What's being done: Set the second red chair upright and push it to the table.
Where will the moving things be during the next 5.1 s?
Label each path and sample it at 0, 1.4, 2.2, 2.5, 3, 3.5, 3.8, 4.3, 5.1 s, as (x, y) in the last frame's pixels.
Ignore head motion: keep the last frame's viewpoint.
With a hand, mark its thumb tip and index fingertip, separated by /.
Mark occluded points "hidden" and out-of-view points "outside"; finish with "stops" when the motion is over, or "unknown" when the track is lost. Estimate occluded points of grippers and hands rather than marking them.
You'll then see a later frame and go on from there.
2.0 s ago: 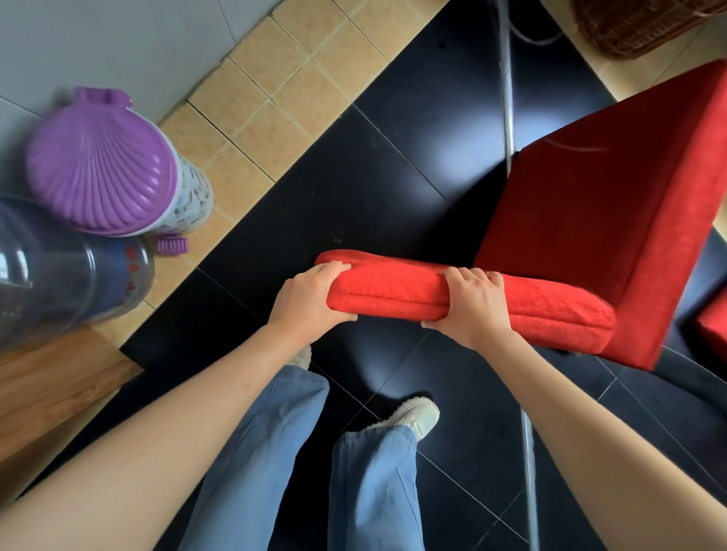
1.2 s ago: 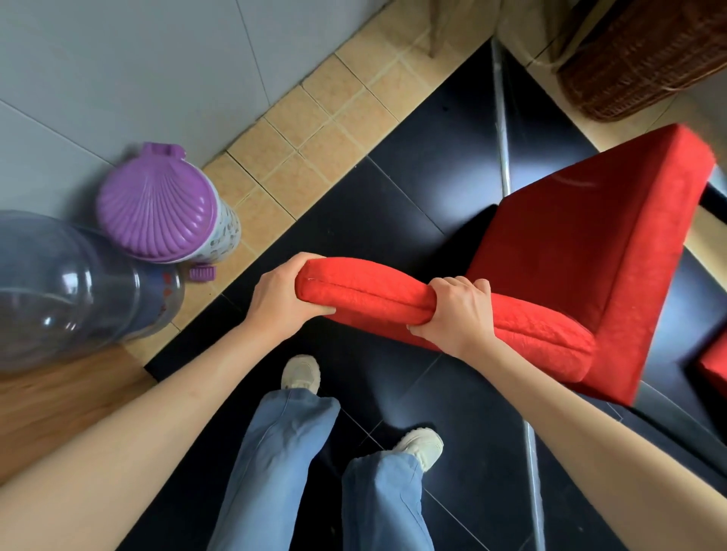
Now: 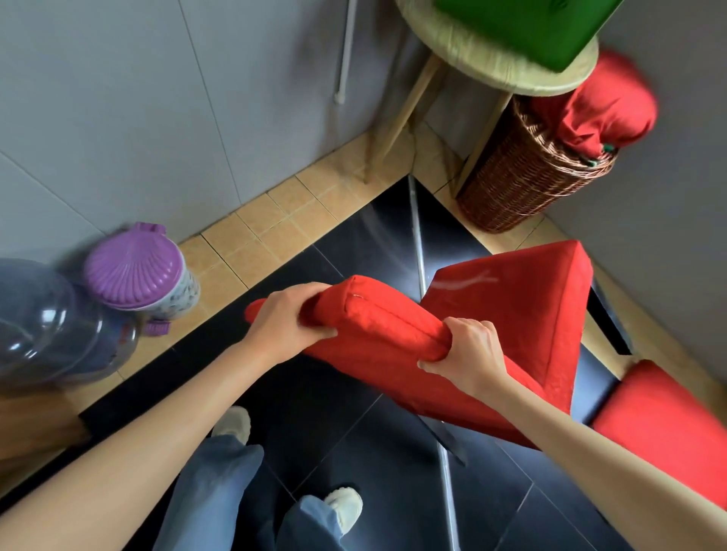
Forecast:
red covered chair with black legs: (466, 324) (646, 429) outside outside outside outside outside (613, 543) (422, 426)
left hand: (337, 333)/(339, 292) (601, 476)/(615, 395) (597, 513)/(634, 432) outside/(670, 488) outside/(659, 523) (593, 537)/(662, 502) (586, 531)/(629, 491) (503, 503)/(545, 466) (303, 411)/(361, 369)
right hand: (416, 363)/(447, 346) (643, 535)/(716, 484) outside outside outside outside outside outside outside

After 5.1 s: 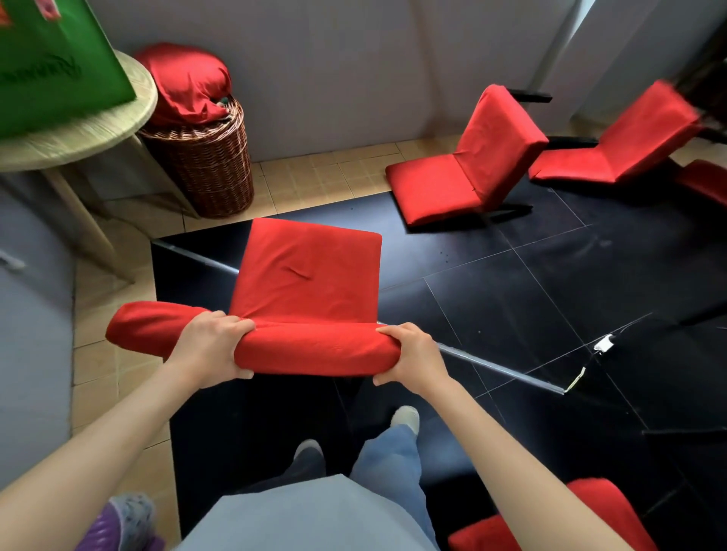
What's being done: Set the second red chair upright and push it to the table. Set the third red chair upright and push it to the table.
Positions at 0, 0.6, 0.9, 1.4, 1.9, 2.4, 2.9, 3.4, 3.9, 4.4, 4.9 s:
red covered chair with black legs: (290, 316) (293, 324) (302, 326) (260, 302) stops
left hand: (249, 380)/(246, 337) (258, 380)/(256, 317) (315, 382)/(302, 316) (430, 375)/(425, 320) (470, 275)/(464, 237) (540, 208)/(531, 178) (547, 170)/(535, 146) (528, 114)/(515, 96) (510, 101)/(494, 90) (485, 122)/(466, 117) (452, 187)/(434, 186)
right hand: (372, 385)/(376, 329) (374, 389)/(386, 323) (413, 411)/(434, 343) (495, 416)/(521, 363) (523, 319)/(548, 285) (582, 247)/(602, 225) (590, 189)/(598, 172) (564, 127)/(573, 115) (538, 112)/(541, 104) (506, 132)/(505, 128) (468, 185)/(473, 181)

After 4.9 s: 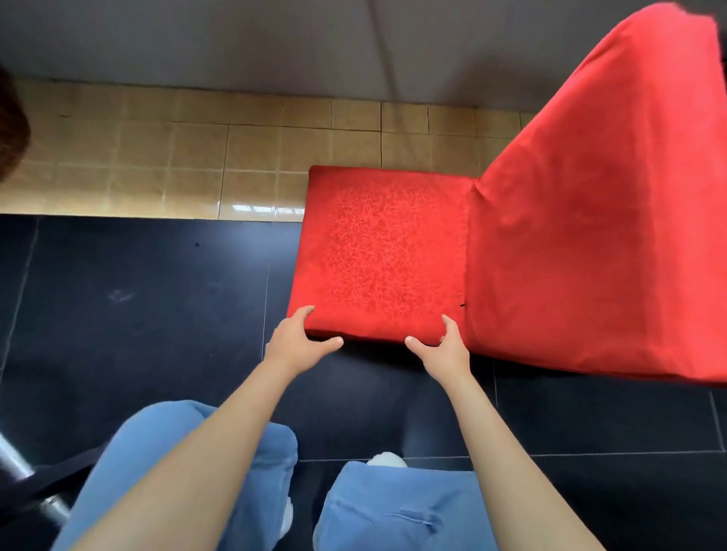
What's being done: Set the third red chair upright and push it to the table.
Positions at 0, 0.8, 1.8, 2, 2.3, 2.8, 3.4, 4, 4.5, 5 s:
red covered chair with black legs: (471, 256) (471, 256) (470, 266) (469, 266) (471, 266) (470, 268) (471, 266) (462, 281) (427, 328) (389, 358)
left hand: (341, 340)/(312, 305) (356, 329)/(306, 324) (363, 306)/(310, 334) (362, 306)/(309, 335) (364, 306)/(309, 334) (362, 305)/(309, 333) (360, 303)/(306, 333) (336, 320)/(272, 358) (285, 366)/(207, 412) (225, 395)/(131, 444)
right hand: (406, 338)/(444, 316) (404, 320)/(451, 330) (410, 315)/(466, 349) (411, 315)/(463, 353) (409, 313)/(458, 354) (411, 311)/(457, 352) (413, 307)/(461, 350) (402, 324)/(462, 379) (361, 376)/(428, 438) (312, 410)/(400, 488)

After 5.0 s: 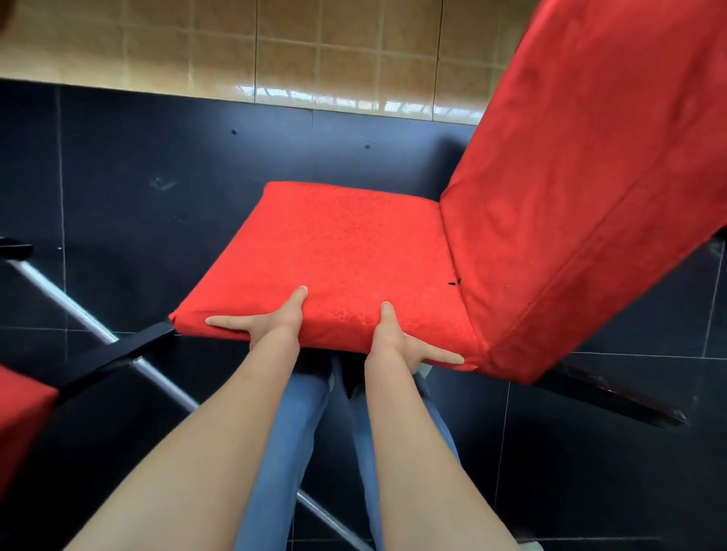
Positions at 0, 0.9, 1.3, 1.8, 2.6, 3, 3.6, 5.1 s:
red covered chair with black legs: (460, 261) (481, 157) (493, 121) (501, 125) (480, 111) (448, 114) (444, 123) outside
left hand: (304, 284)/(223, 319) (328, 177)/(219, 210) (332, 149)/(220, 172) (327, 142)/(212, 169) (239, 184)/(188, 140) (254, 207)/(234, 146) (232, 214)/(231, 150) (222, 81)/outside
right hand: (385, 301)/(458, 365) (409, 180)/(508, 236) (413, 151)/(519, 200) (414, 153)/(501, 206) (338, 177)/(390, 123) (297, 219)/(328, 141) (318, 219)/(337, 155) (418, 125)/(460, 70)

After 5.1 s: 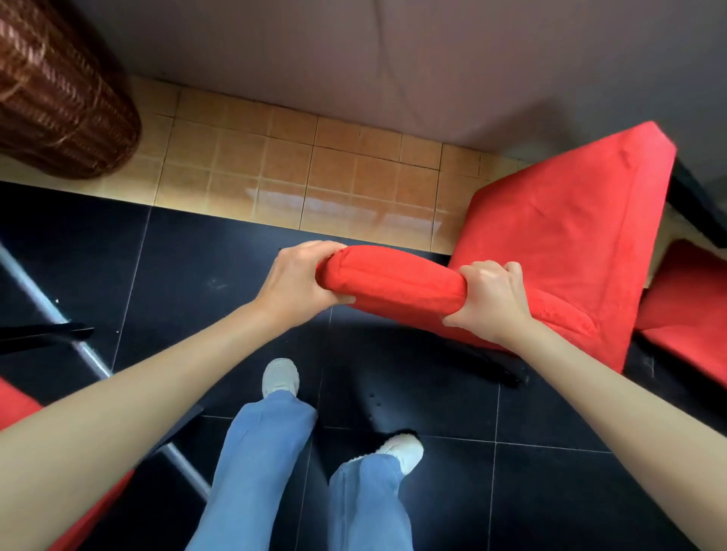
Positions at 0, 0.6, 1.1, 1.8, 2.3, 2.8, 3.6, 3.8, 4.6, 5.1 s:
red covered chair with black legs: (511, 278) (646, 300) outside outside outside outside outside outside outside outside
left hand: (355, 303)/(348, 253) (488, 325)/(487, 260) outside outside outside outside outside outside outside outside
right hand: (444, 317)/(467, 299) (587, 345)/(628, 323) outside outside outside outside outside outside outside outside

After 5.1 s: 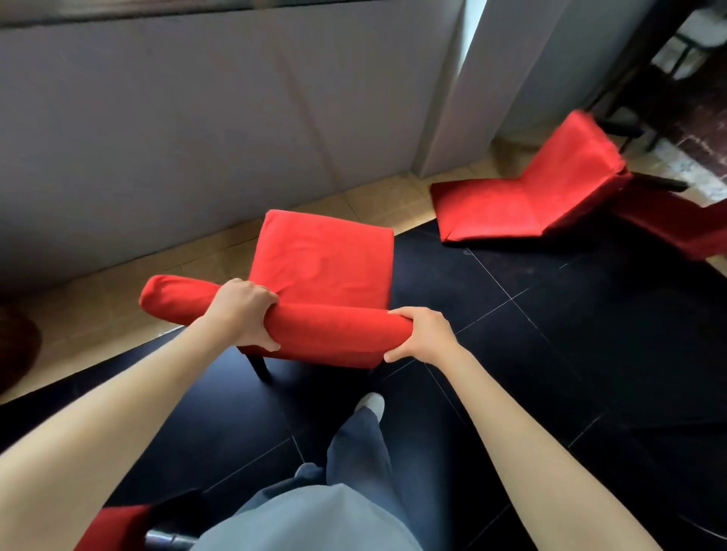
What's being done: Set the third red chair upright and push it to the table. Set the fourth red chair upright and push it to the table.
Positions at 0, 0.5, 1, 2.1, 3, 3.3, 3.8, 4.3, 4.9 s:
red covered chair with black legs: (312, 301) (292, 320) (280, 298) (280, 298) (280, 298) (280, 298) (280, 298) hidden hidden
left hand: (279, 347)/(267, 315) (258, 377)/(249, 331) (346, 336)/(337, 289) (567, 220)/(554, 205) (564, 145)/(553, 136) (556, 139)/(544, 133) (520, 186)/(504, 182) (489, 227)/(473, 223) (480, 230)/(461, 230)
right hand: (383, 360)/(386, 313) (365, 387)/(369, 330) (422, 332)/(434, 297) (620, 245)/(618, 235) (604, 164)/(606, 156) (590, 159)/(589, 153) (547, 194)/(549, 192) (510, 224)/(518, 222) (499, 227)/(517, 225)

